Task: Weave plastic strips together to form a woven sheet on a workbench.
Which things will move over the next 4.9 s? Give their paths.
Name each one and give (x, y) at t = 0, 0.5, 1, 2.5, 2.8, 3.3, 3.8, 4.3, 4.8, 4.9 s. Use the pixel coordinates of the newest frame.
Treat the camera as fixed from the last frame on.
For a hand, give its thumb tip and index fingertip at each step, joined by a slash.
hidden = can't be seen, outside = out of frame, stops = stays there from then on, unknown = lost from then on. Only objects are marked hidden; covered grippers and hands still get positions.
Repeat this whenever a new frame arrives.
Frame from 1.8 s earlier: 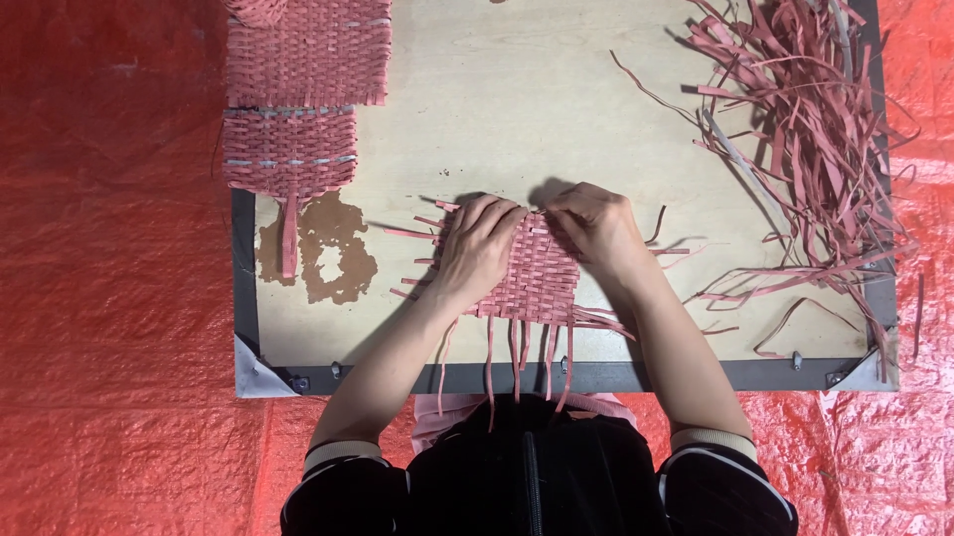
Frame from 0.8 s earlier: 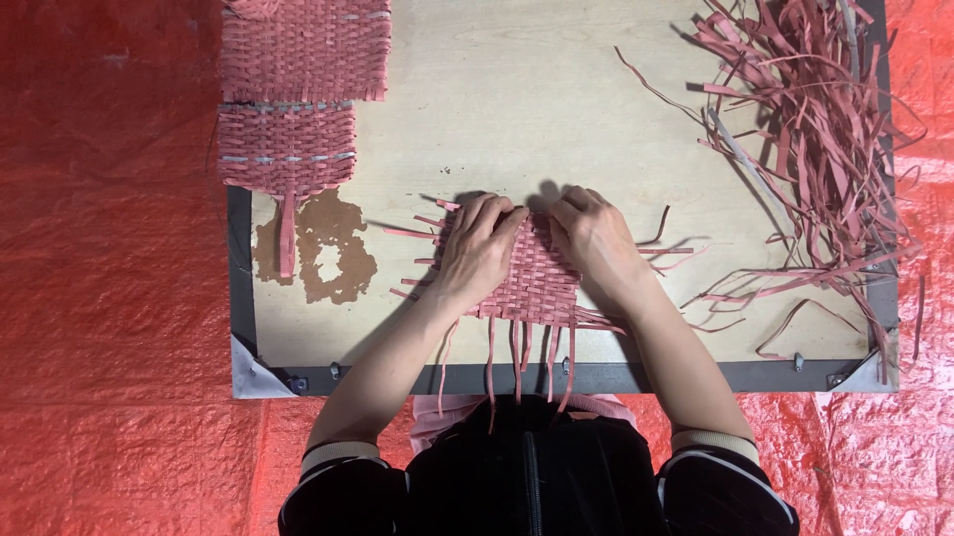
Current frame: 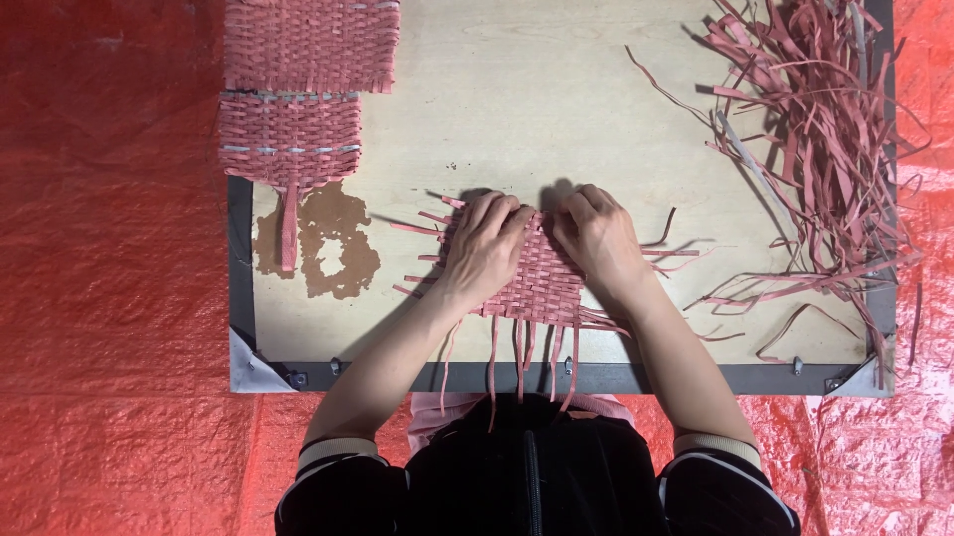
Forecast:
left hand: (523, 229)/(528, 214) (543, 248)/(538, 212) (542, 247)/(537, 215) (542, 247)/(542, 217) (543, 247)/(544, 219) (540, 246)/(541, 222) (540, 249)/(542, 218) (541, 251)/(543, 216) (541, 251)/(544, 219) (536, 237)/(538, 220)

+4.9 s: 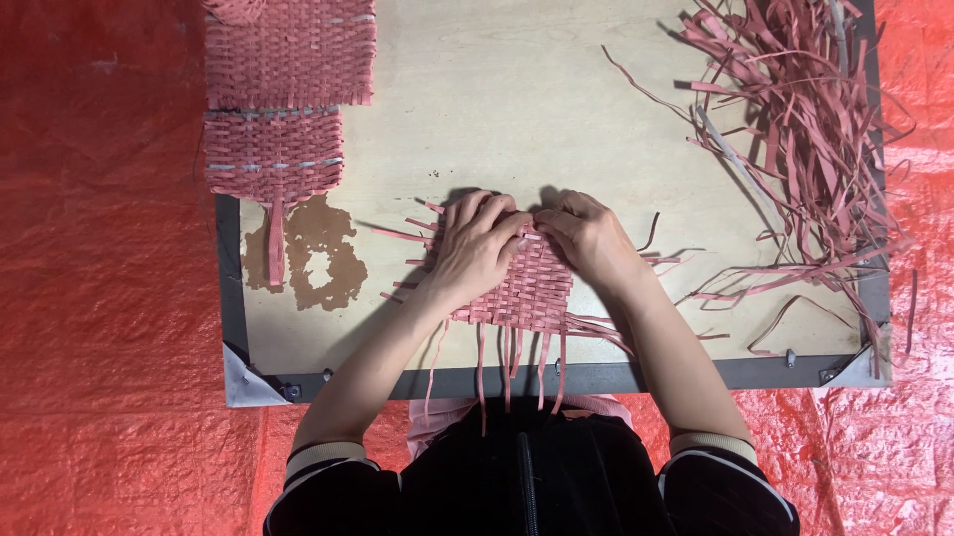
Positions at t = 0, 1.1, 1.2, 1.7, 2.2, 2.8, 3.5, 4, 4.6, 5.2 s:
left hand: (523, 238)/(524, 221) (508, 234)/(520, 225) (509, 233)/(521, 225) (504, 236)/(525, 225) (503, 234)/(523, 225) (501, 231)/(517, 225) (502, 230)/(516, 226) (505, 232)/(516, 229) (506, 235)/(519, 232) (518, 235)/(518, 233)

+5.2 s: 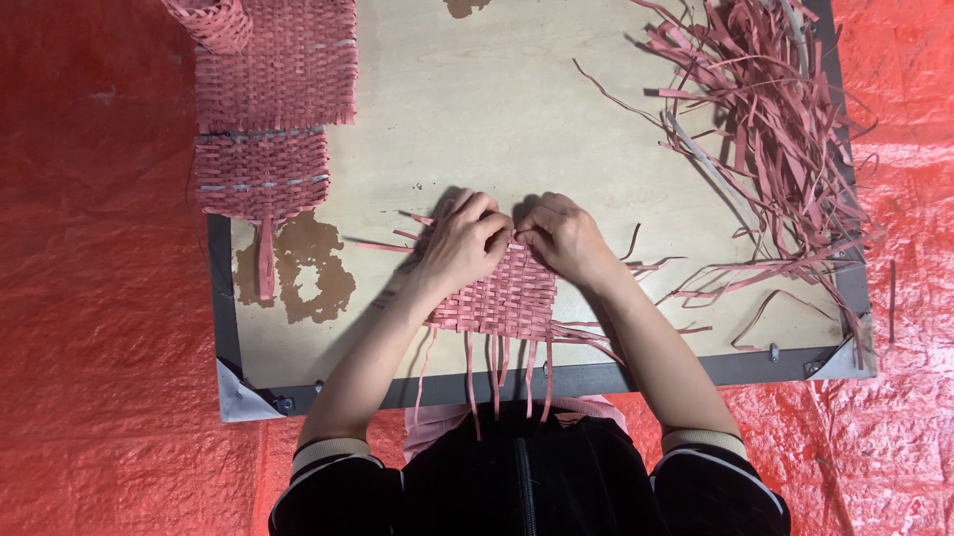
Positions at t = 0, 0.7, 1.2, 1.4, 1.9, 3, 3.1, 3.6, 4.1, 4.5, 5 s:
left hand: (505, 233)/(505, 231) (498, 236)/(500, 227) (499, 228)/(495, 230) (497, 234)/(498, 233) (493, 231)/(489, 222) (492, 229)/(483, 229) (481, 220)/(478, 221) (487, 214)/(483, 216) (484, 212)/(491, 217) (488, 226)/(498, 219) (487, 233)/(500, 227)
right hand: (518, 233)/(526, 232) (527, 239)/(525, 222) (521, 241)/(521, 222) (523, 242)/(521, 223) (520, 240)/(520, 220) (518, 236)/(517, 219) (517, 235)/(516, 219) (521, 238)/(518, 218) (507, 224)/(508, 222) (521, 211)/(521, 211) (538, 208)/(539, 190)

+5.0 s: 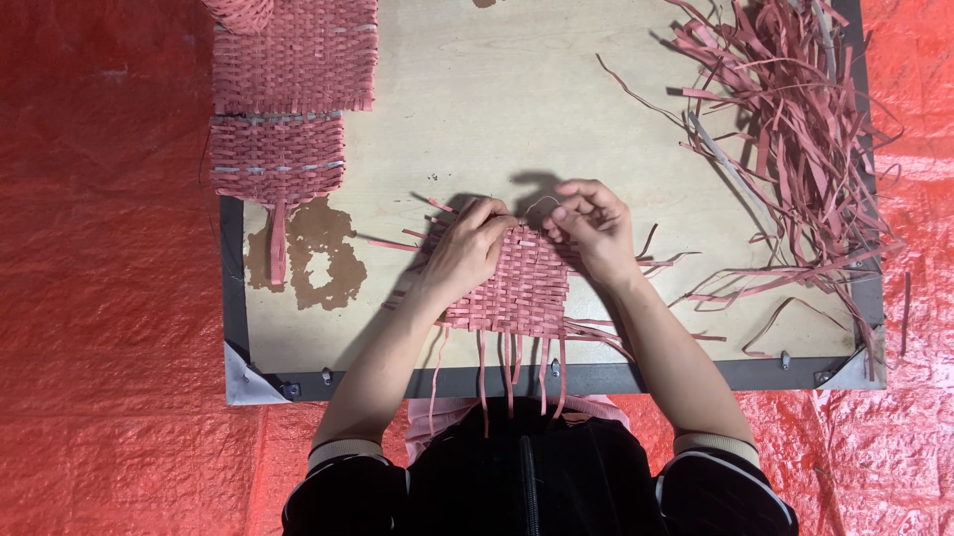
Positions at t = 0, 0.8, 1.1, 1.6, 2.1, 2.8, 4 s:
left hand: (502, 232)/(515, 227) (487, 228)/(509, 221) (485, 223)/(503, 218) (490, 223)/(504, 221) (496, 232)/(505, 229) (486, 230)/(495, 223) (465, 202)/(458, 210)
right hand: (556, 210)/(558, 192) (529, 233)/(526, 230) (536, 237)/(535, 239) (532, 242)/(532, 243) (537, 245)/(537, 245) (522, 232)/(526, 231) (534, 209)/(533, 211)

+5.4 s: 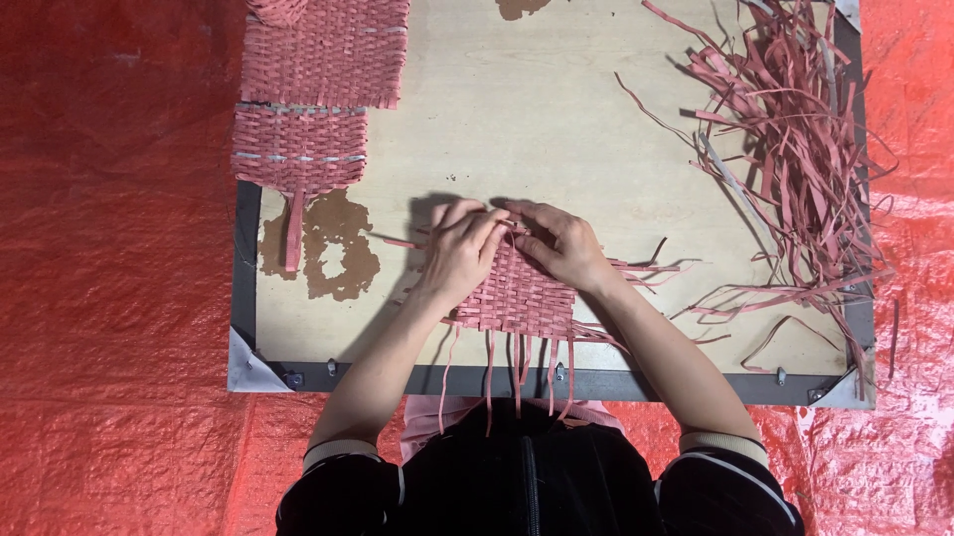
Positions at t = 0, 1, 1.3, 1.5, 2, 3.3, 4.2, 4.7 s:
unfinished pink woven sheet with loose strip ends: (511, 278) (512, 280) (512, 280) (512, 280) (520, 277) (536, 284) (534, 291) (536, 292)
left hand: (503, 224)/(503, 215) (508, 231)/(509, 229) (513, 231)/(516, 227) (512, 230)/(519, 224) (501, 221)/(499, 196) (512, 236)/(492, 192) (517, 254)/(510, 239) (488, 255)/(486, 242)
right hand: (515, 241)/(507, 208) (533, 227)/(520, 221) (527, 231)/(514, 219) (524, 233)/(514, 222) (531, 222)/(532, 220) (597, 238)/(577, 230) (601, 232)/(574, 215) (575, 265)/(575, 231)

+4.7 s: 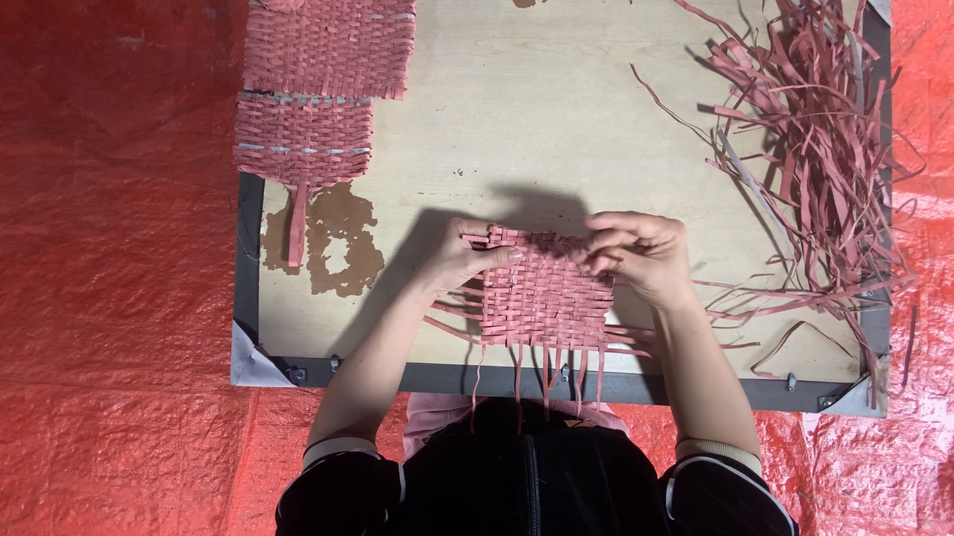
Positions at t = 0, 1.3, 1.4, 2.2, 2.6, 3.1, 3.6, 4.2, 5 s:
left hand: (498, 248)/(496, 235) (514, 251)/(505, 237) (517, 253)/(506, 239) (517, 258)/(507, 243) (520, 259)/(509, 243) (520, 258)/(512, 242) (521, 264)/(513, 249) (518, 257)/(512, 243) (519, 265)/(512, 249)
right hand: (588, 261)/(589, 226) (573, 246)/(578, 246) (559, 252)/(563, 249) (563, 239)/(562, 236) (568, 239)/(568, 239) (559, 236)/(559, 236) stops

